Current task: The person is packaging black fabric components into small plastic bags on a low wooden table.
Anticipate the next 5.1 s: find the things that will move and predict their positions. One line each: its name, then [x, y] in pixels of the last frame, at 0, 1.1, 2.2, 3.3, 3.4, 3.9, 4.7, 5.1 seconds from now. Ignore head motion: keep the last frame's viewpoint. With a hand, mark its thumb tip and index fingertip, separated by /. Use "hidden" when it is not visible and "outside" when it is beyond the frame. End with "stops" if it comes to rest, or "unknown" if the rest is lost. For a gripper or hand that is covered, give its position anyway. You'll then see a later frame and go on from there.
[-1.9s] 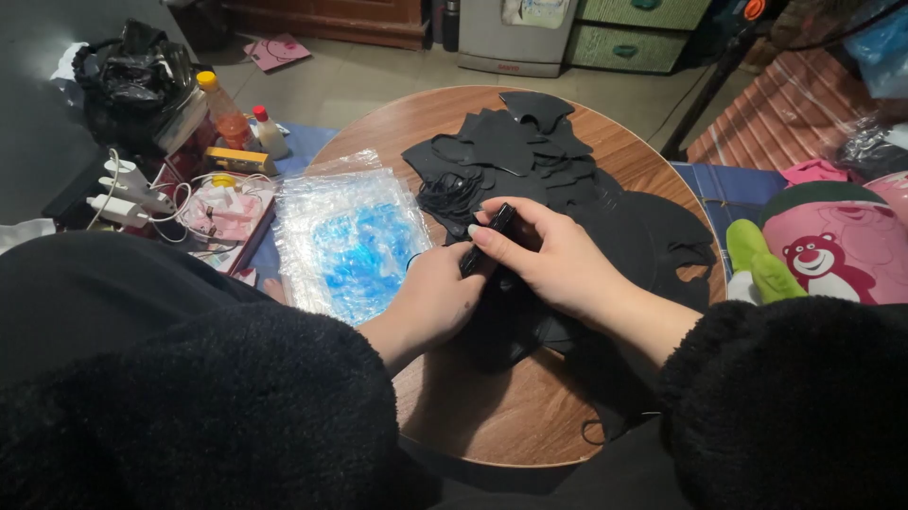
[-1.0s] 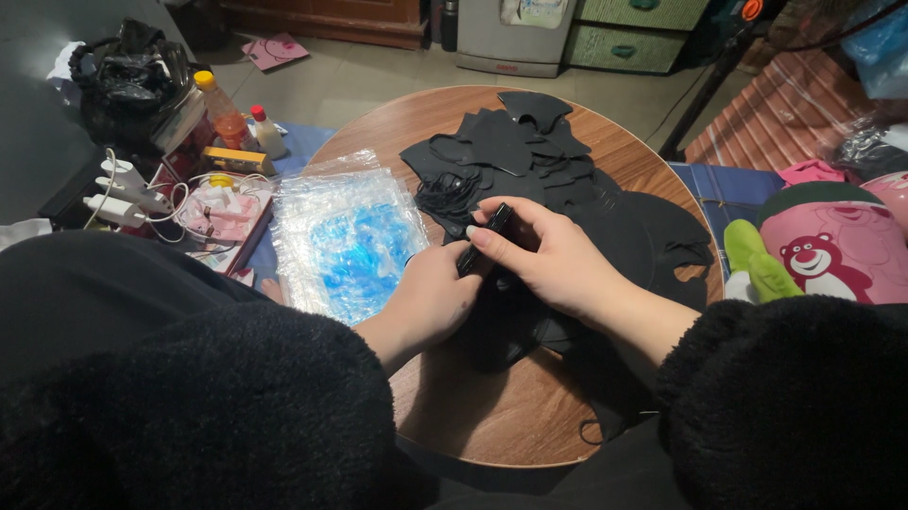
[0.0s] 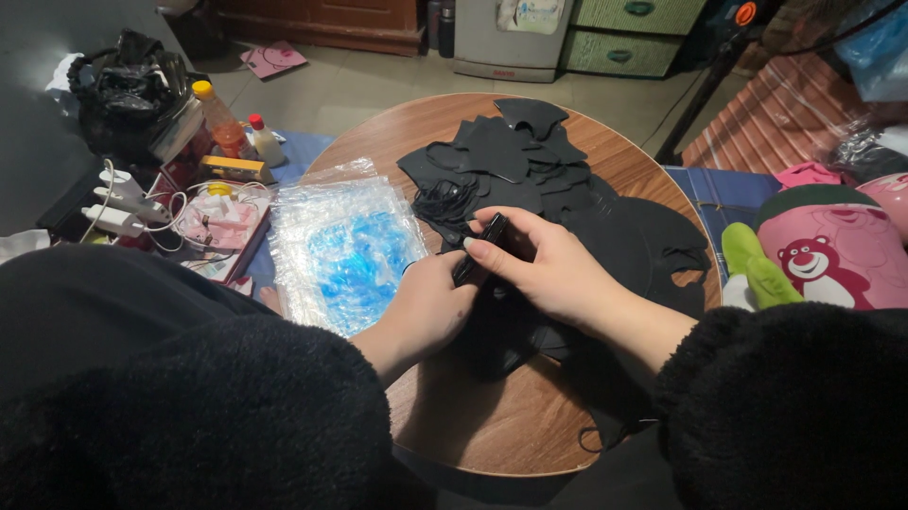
stack of black fabric masks: [481, 249] [468, 233] [464, 230] [462, 228] [462, 227] [460, 230] [449, 233] [453, 236]
black fabric mask: [653, 239] [636, 242] [611, 251] [592, 262] [588, 270] [595, 266] [524, 236] [516, 248]
left hand: [467, 293]/[472, 289] [467, 268]/[475, 271] [468, 261]/[471, 274] [468, 251]/[469, 269] [466, 255]/[471, 271] [468, 253]/[468, 271] [467, 203]/[481, 244] [476, 203]/[489, 249]
right hand: [462, 248]/[471, 218] [604, 257]/[637, 223] [605, 233]/[627, 211] [598, 242]/[602, 206] [596, 251]/[610, 218] [604, 217]/[607, 225] [540, 203]/[550, 169] [530, 203]/[523, 187]

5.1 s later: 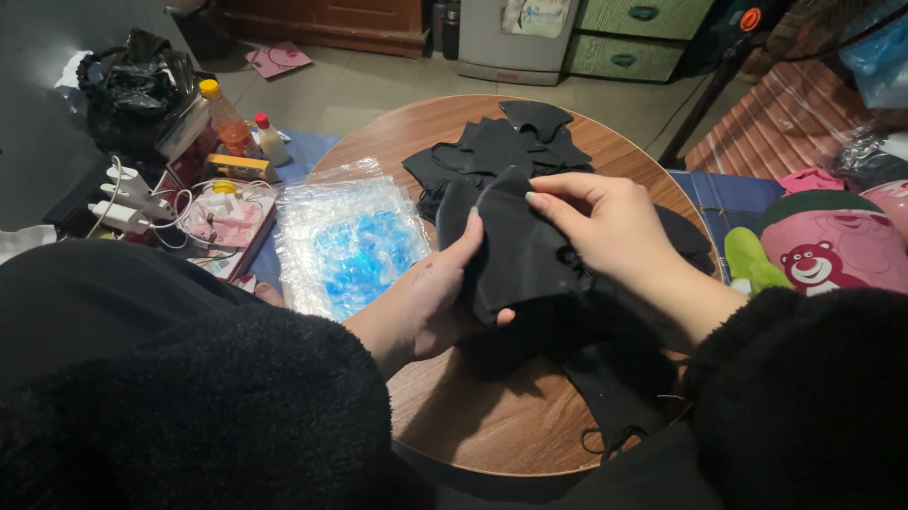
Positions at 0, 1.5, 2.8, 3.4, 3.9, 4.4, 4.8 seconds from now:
stack of black fabric masks: [461, 234] [498, 257] [502, 260] [503, 264] [498, 262] [489, 248] [462, 235]
black fabric mask: [524, 246] [512, 257] [511, 261] [512, 266] hidden hidden hidden
left hand: [485, 201]/[496, 248] [507, 216]/[503, 254] [521, 233]/[511, 261] [521, 238]/[511, 266] [521, 266]/[509, 297] [519, 236]/[501, 282] [447, 187]/[453, 238]
right hand: [538, 202]/[531, 186] [522, 221]/[518, 196] [520, 218]/[511, 197] [519, 225]/[509, 203] [488, 257]/[470, 214] [511, 264]/[511, 172] [566, 227]/[567, 196]

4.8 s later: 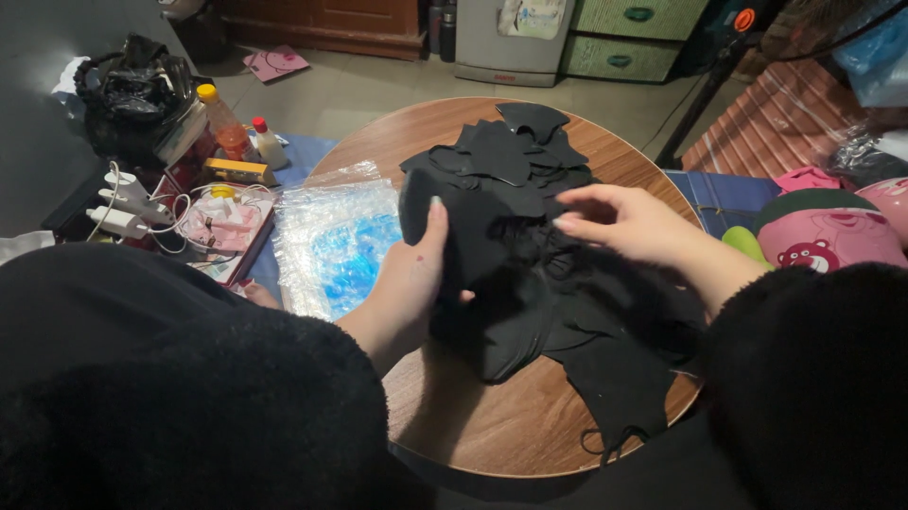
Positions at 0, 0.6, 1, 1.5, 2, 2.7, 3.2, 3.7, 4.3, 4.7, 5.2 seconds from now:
stack of black fabric masks: [460, 238] [457, 241] [457, 243] [456, 243] [453, 240] [502, 262] [500, 265] [496, 262] [495, 254] [483, 255] [511, 273]
black fabric mask: [647, 249] [647, 249] [619, 282] [616, 224] [519, 238] [511, 264] hidden hidden hidden hidden hidden
left hand: [444, 191]/[450, 241] [444, 194]/[446, 251] [442, 196]/[447, 248] [445, 198]/[448, 250] [473, 195]/[479, 242] [513, 222]/[499, 257] [522, 264]/[508, 291] [517, 281]/[512, 301] [529, 252]/[512, 290] [476, 208]/[471, 251] [523, 239]/[515, 280]
right hand: [562, 230]/[563, 199] [613, 282]/[644, 249] [620, 269]/[647, 242] [640, 137]/[613, 145] [550, 207]/[565, 143] [517, 225]/[515, 204] [485, 240]/[474, 179] [482, 253]/[461, 224] [512, 274]/[506, 199] [541, 268]/[531, 223] [529, 247]/[523, 251]

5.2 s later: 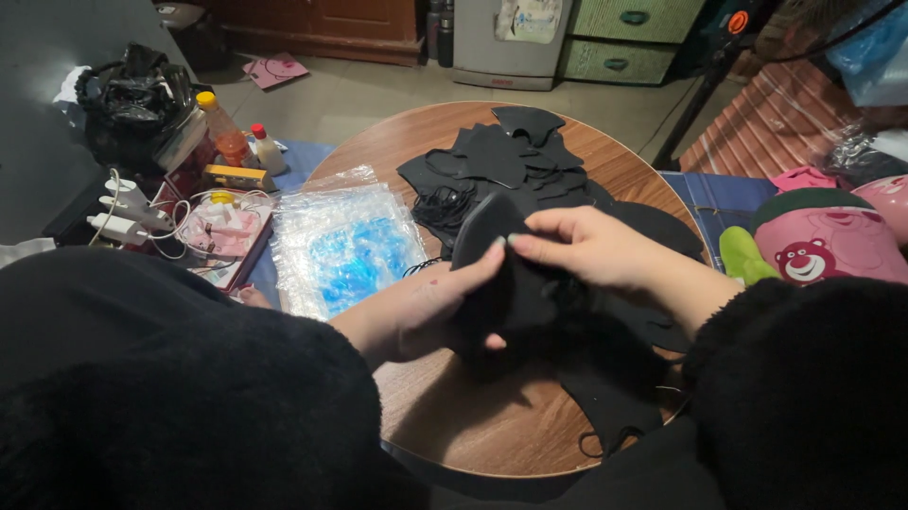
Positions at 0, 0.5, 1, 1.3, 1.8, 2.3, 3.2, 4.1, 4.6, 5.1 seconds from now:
stack of black fabric masks: [505, 272] [517, 241] [516, 247] [515, 245] [497, 243] [506, 251] [510, 280] [480, 271] [480, 275] [515, 270]
clear plastic bag with blue print: [349, 259] [349, 259] [353, 265] [349, 246] [463, 168] [444, 207] [469, 228] [489, 229] [496, 201] [478, 190]
left hand: [515, 237]/[509, 279] [320, 234]/[285, 241] [327, 231]/[291, 243] [302, 196]/[281, 212] [397, 163]/[417, 195] [402, 186]/[404, 176] [379, 177]/[420, 193] [463, 211]/[480, 220] [451, 188]/[471, 166] [490, 245]/[512, 207]
right hand: [523, 245]/[517, 250] [540, 221]/[534, 225] [533, 228]/[528, 230] [536, 227]/[531, 231] [523, 209]/[504, 204] [527, 221]/[519, 231] [529, 258]/[527, 256] [506, 261]/[488, 255] [500, 241]/[495, 245] [535, 207]/[535, 223]

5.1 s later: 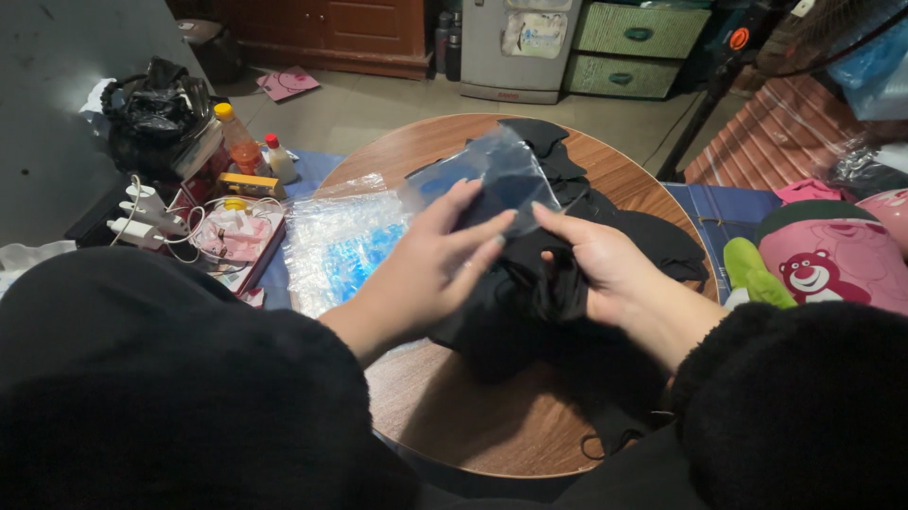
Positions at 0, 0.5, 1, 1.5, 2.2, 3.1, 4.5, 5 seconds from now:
stack of black fabric masks: [518, 276] [512, 282] [490, 262] [496, 287] [501, 287] [531, 227] [483, 244] [479, 240]
clear plastic bag with blue print: [480, 195] [476, 218] [499, 242] [515, 268] [513, 270] [527, 209] [478, 233] [475, 230]
left hand: [493, 250]/[515, 213] [499, 248]/[511, 213] [568, 301]/[588, 265] [440, 239]/[435, 276] [489, 244]/[473, 277] [520, 282]/[500, 287] [474, 224]/[471, 245] [470, 218]/[462, 236]
right hand: [538, 214]/[538, 230] [507, 233]/[506, 239] [529, 251]/[517, 243] [505, 265]/[512, 248] [508, 268]/[507, 261] [577, 190]/[564, 190] [602, 173]/[565, 209] [524, 243]/[525, 247]

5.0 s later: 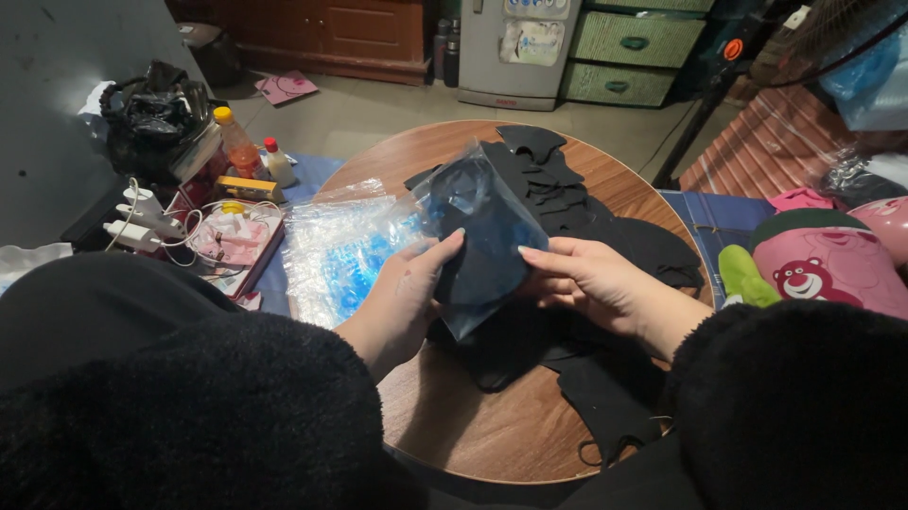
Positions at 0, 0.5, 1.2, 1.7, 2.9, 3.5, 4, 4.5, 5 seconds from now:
left hand: [476, 227]/[465, 244] [475, 229]/[464, 247] [477, 224]/[455, 244] [472, 227]/[455, 246] [476, 227]/[454, 244] [468, 225]/[446, 247] stops

